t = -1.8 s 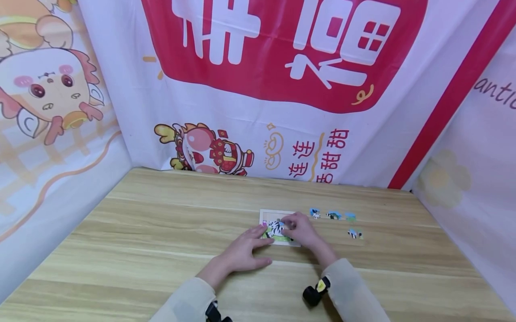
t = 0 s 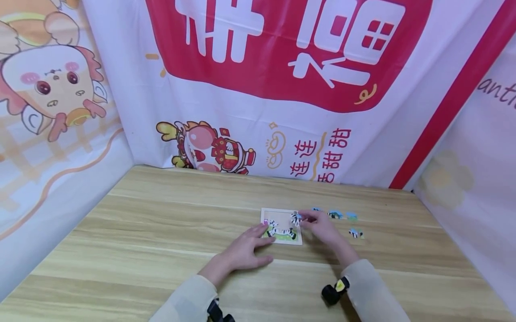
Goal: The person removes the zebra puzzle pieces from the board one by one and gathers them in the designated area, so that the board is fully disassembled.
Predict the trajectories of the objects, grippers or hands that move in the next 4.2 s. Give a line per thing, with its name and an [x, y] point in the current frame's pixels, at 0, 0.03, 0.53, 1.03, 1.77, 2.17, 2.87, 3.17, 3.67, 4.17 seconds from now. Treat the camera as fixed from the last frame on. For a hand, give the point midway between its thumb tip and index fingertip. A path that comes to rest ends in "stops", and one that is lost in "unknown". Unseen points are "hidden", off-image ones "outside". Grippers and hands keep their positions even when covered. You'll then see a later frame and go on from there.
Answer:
zebra-striped puzzle piece with blue patch: [296, 218] [298, 218] [324, 218] [341, 223] [341, 230] stops
right hand: [295, 217] [297, 217] [323, 217] [339, 222] [340, 227] [338, 227] [337, 227] [337, 226] [327, 217] [295, 214]

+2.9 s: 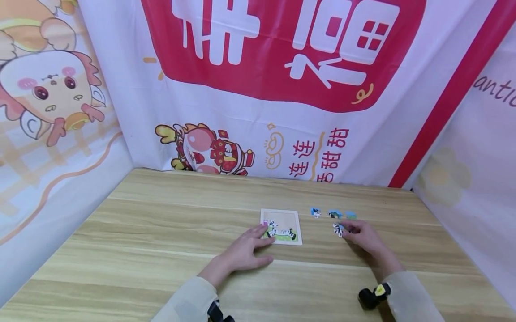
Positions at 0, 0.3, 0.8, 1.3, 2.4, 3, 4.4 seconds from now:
right hand: [336, 226] [337, 225] [326, 217] [295, 214] [267, 223] stops

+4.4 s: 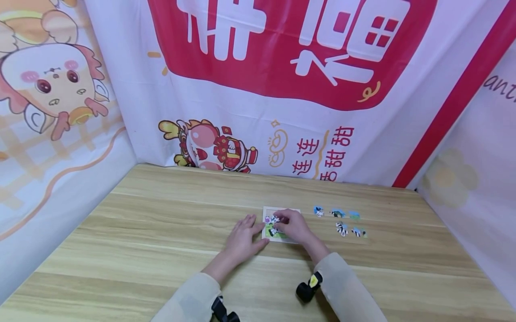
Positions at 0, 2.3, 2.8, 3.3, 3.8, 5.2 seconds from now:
pink and white puzzle piece: [272, 219] [324, 225] stops
right hand: [270, 219] [321, 224] [320, 225] [319, 224] [321, 222] [292, 234]

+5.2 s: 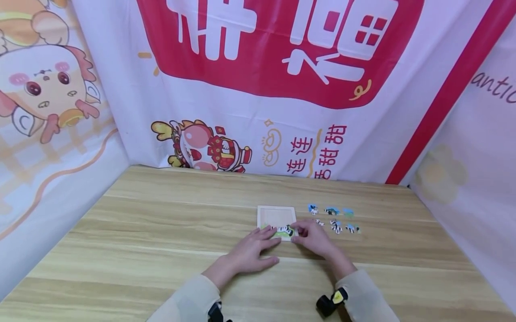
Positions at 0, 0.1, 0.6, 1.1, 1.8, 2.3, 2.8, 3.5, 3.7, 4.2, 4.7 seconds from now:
green corner puzzle piece with black markings: [289, 231] [289, 231] [289, 229] [289, 229] [289, 228] [307, 226] [338, 228] [362, 240] [361, 242] stops
right hand: [286, 232] [286, 232] [287, 231] [286, 230] [287, 229] [304, 226] [334, 227] [360, 240] [360, 242] stops

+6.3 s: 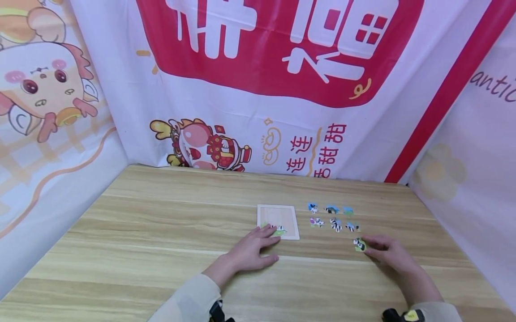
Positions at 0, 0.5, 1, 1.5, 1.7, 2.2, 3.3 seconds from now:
left hand: [276, 246] [271, 241] [263, 235] [262, 235] unknown
right hand: [358, 242] [346, 226] [307, 217] [282, 225] [279, 228] stops

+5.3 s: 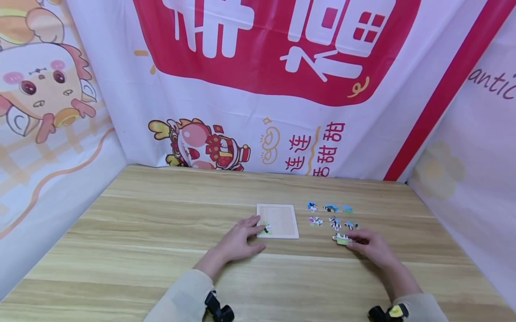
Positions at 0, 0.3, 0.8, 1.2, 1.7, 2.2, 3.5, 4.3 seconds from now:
right hand: [340, 237] [339, 238] [338, 237] [338, 237] [338, 236] [339, 231] [272, 220] [264, 228]

